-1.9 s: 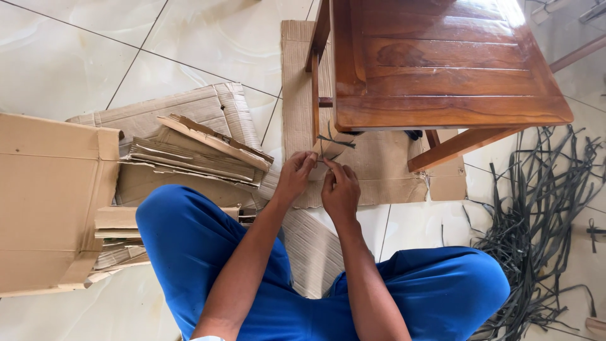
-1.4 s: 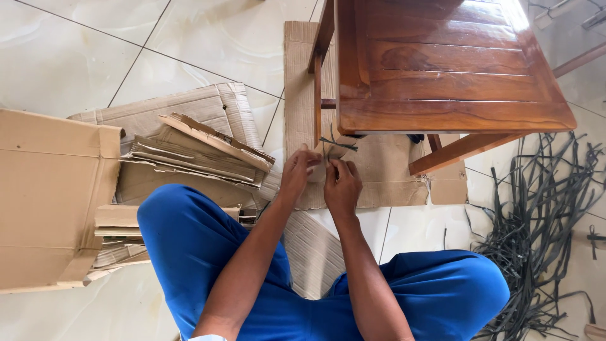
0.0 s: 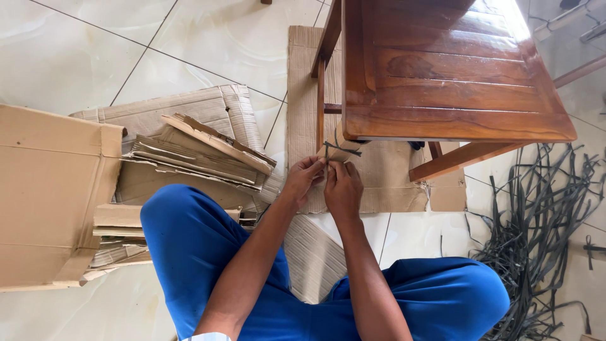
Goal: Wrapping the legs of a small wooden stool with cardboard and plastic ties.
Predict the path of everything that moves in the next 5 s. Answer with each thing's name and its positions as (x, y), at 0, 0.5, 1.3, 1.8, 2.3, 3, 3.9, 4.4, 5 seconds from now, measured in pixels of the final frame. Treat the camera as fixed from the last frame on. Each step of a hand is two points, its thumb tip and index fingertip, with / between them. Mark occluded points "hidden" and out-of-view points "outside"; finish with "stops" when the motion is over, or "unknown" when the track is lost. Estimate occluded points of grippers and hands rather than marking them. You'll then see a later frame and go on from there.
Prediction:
left hand: (322, 160)/(323, 161) (322, 169)/(321, 165) (320, 161)/(321, 160) (318, 147)/(317, 150) (319, 141)/(317, 145) (322, 164)/(319, 165) (324, 163)/(326, 158) stops

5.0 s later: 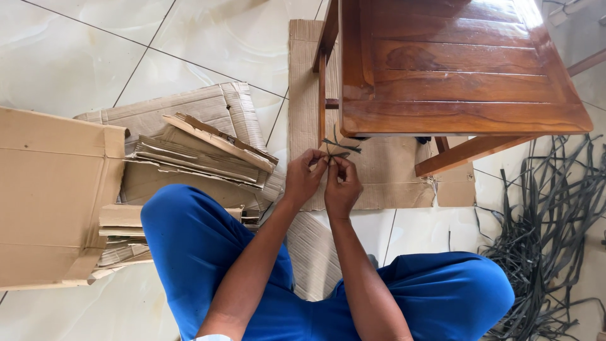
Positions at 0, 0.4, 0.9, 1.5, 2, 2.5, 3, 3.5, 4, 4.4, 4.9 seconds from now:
black plastic tie: (330, 156) (329, 157) (331, 159) (332, 157) (330, 158) (333, 160) (332, 162) (388, 178) stops
left hand: (326, 158)/(325, 156) (325, 158)/(323, 155) (326, 164)/(325, 158) (325, 161)/(327, 155) (324, 161)/(326, 156) (324, 156)/(325, 152) (324, 155)/(325, 150) (316, 155)/(318, 141) (344, 80)/(331, 64) (371, 80)/(357, 71) (383, 65)/(391, 74)
right hand: (333, 161)/(335, 160) (329, 164)/(330, 157) (330, 165)/(333, 159) (332, 165)/(333, 160) (332, 165)/(332, 160) (333, 169)/(335, 167) (332, 176)/(333, 177) (364, 170)/(363, 167) (461, 125)/(509, 131) (486, 114)/(530, 110) (504, 103)/(547, 102)

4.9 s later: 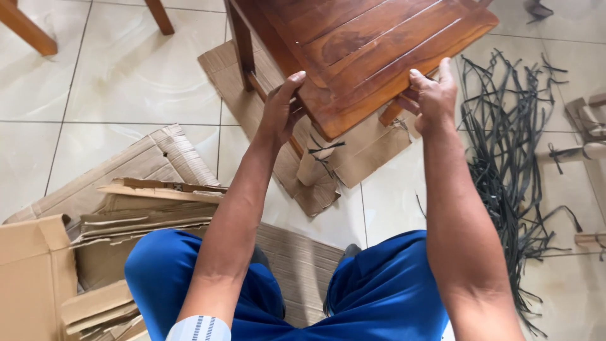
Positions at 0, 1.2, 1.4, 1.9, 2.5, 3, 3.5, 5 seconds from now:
black plastic tie: hidden hidden hidden hidden hidden hidden (438, 238) (443, 199)
left hand: (298, 75)/(310, 79) (353, 233)/(342, 225) (388, 246)/(389, 228) (421, 239)/(425, 223) (396, 244)/(401, 229) (395, 231)/(393, 231) (387, 242)/(384, 236) (435, 194)/(429, 199)
right hand: (414, 73)/(448, 59) (511, 185)/(506, 179) (523, 214)/(521, 206) (538, 262)/(541, 254) (494, 230)/(499, 225) (467, 240)/(471, 238) (442, 237)/(443, 235) (455, 204)/(450, 198)

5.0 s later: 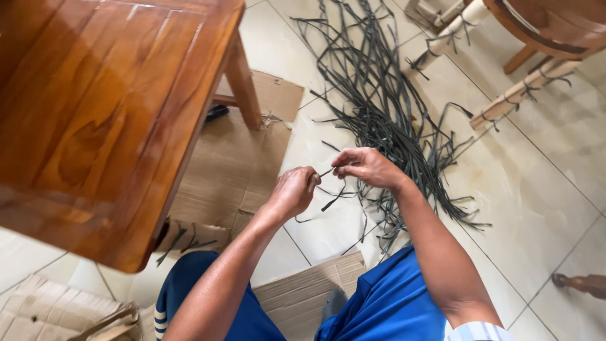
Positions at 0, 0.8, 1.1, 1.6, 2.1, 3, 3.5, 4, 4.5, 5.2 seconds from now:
black plastic tie: (327, 173) (246, 249) (241, 243) (212, 202) (197, 222) (218, 236) (219, 248) stops
left hand: (314, 177)/(315, 182) (248, 251)/(249, 252) (225, 256)/(226, 253) (160, 244)/(158, 240) (170, 242)/(160, 224) (193, 257)/(199, 255) (202, 251)/(207, 250) (201, 255)/(201, 253) (211, 253)/(215, 254) (219, 248)/(219, 250)
right hand: (340, 170)/(334, 166) (248, 263)/(235, 238) (243, 242)/(251, 237) (232, 188)/(244, 185) (211, 211)/(214, 213) (229, 228)/(232, 229) (222, 258)/(224, 257) (218, 266)/(218, 264) (219, 266)/(221, 265) (223, 282)/(224, 279)

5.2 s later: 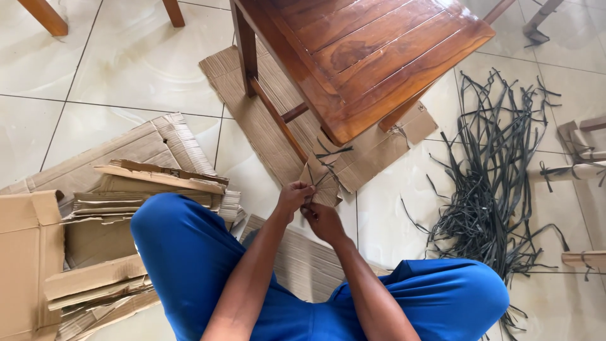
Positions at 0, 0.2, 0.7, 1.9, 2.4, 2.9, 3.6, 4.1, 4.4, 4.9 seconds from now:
right hand: (305, 211)/(306, 210) (331, 197)/(327, 189) (317, 179)/(319, 176) (323, 199)/(322, 199) (319, 190)/(322, 186) (319, 187)/(322, 187) (323, 188)/(316, 199) (319, 194)/(318, 195) (322, 193)/(316, 199) (318, 196)/(321, 193)

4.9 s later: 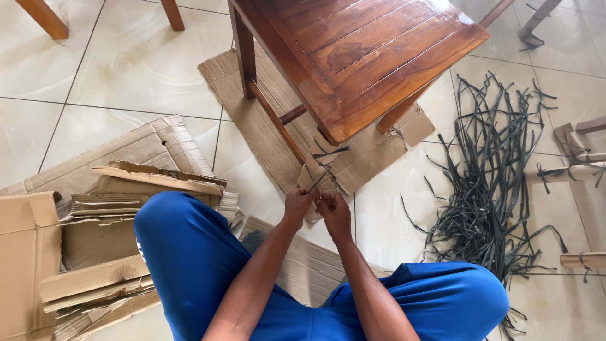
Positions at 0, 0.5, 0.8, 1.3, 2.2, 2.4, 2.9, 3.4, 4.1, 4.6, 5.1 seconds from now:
left hand: (319, 190)/(317, 196) (320, 191)/(319, 197) (319, 190)/(317, 195) (309, 183)/(315, 195) (308, 190)/(304, 190) (308, 188)/(305, 188) (305, 184)/(308, 187) (305, 186)/(308, 189) (306, 196)/(308, 185) (309, 193)/(306, 192) (302, 189)/(301, 187)
right hand: (319, 200)/(322, 197) (322, 198)/(318, 204) (318, 201)/(321, 197) (319, 199)/(321, 199) (319, 197)/(312, 186) (313, 195)/(312, 186) (317, 191)/(315, 187) (315, 189)/(317, 189) (315, 193)/(314, 190) (313, 193)/(314, 189) (318, 189)/(319, 188)

